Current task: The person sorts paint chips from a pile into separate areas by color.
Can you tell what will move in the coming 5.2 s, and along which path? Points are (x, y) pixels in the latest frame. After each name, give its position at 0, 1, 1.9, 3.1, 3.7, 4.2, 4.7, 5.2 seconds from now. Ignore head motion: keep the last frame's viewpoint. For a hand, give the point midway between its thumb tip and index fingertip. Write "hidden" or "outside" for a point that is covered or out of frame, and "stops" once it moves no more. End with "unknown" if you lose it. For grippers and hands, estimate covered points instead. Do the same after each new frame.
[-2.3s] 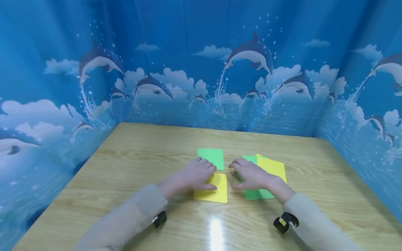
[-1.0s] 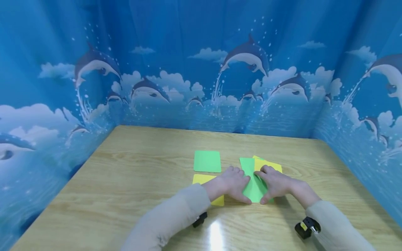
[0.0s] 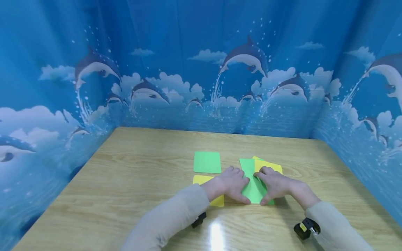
green paint chip: (256, 191) (256, 191) (241, 180) (210, 161) stops
left hand: (249, 193) (250, 193) (236, 182) (204, 163) (200, 162) (201, 164) (201, 162) (209, 161)
right hand: (256, 189) (257, 190) (245, 181) (218, 162) (212, 161) (211, 163) (214, 163) (229, 160)

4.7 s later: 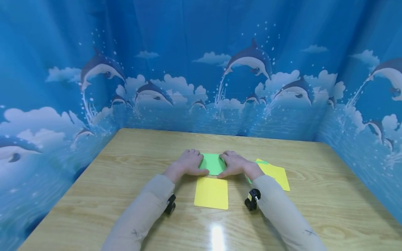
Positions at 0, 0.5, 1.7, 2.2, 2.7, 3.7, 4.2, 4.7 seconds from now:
yellow paint chip: (275, 176) (275, 176) (272, 177) (273, 176) (273, 176) (270, 176) (264, 177) (255, 175)
left hand: (205, 164) (212, 163) (254, 175) (262, 177) (264, 180) (262, 178) (257, 179) (246, 177)
right hand: (217, 165) (233, 162) (276, 178) (277, 178) (279, 178) (274, 178) (269, 178) (258, 177)

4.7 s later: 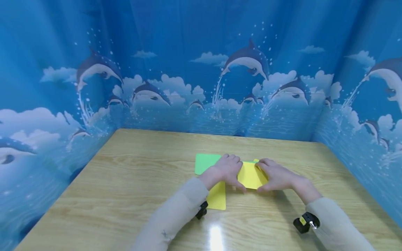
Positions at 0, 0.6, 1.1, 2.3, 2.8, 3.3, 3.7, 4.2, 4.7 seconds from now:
yellow paint chip: (252, 176) (236, 182) (224, 187) (210, 195) stops
left hand: (244, 177) (225, 182) (213, 186) (203, 196) (202, 196) (202, 194) (208, 188) (223, 179) (240, 171)
right hand: (256, 177) (243, 184) (233, 187) (219, 196) (219, 196) (220, 195) (230, 188) (246, 178) (257, 173)

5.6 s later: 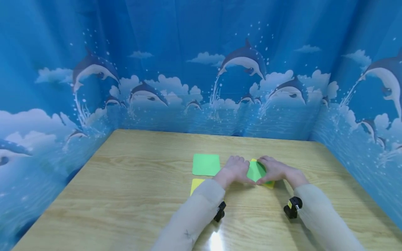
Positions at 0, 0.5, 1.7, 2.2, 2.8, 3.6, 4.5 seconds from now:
green paint chip: (255, 172) (256, 173) (255, 176) (255, 176) (255, 175) (240, 165) (210, 163)
left hand: (251, 175) (249, 177) (249, 179) (249, 179) (249, 178) (235, 167) (207, 164)
right hand: (256, 171) (256, 173) (258, 176) (256, 176) (257, 175) (245, 166) (222, 162)

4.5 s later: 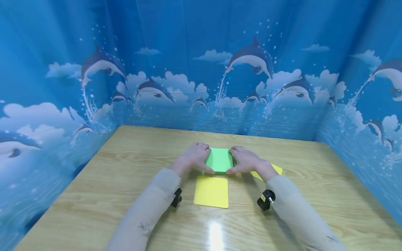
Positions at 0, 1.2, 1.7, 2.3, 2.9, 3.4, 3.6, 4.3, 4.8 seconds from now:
yellow paint chip: (272, 171) (272, 171) (272, 171) (272, 171) (268, 172) (266, 175) stops
left hand: (212, 162) (208, 163) (211, 162) (227, 165) (245, 172) (253, 178) stops
right hand: (227, 161) (221, 163) (233, 160) (253, 164) (264, 171) (263, 175) (263, 176) stops

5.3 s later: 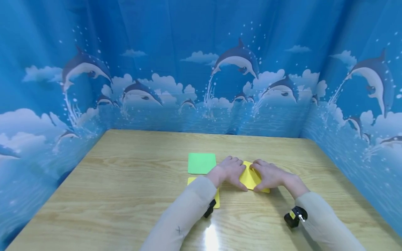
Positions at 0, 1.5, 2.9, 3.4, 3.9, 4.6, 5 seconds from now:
yellow paint chip: (251, 176) (229, 175) (205, 193) (207, 193) stops
left hand: (246, 179) (221, 177) (196, 196) (198, 193) (208, 182) (234, 171) (244, 172)
right hand: (251, 179) (235, 177) (212, 194) (216, 190) (235, 178) (253, 171) (259, 173)

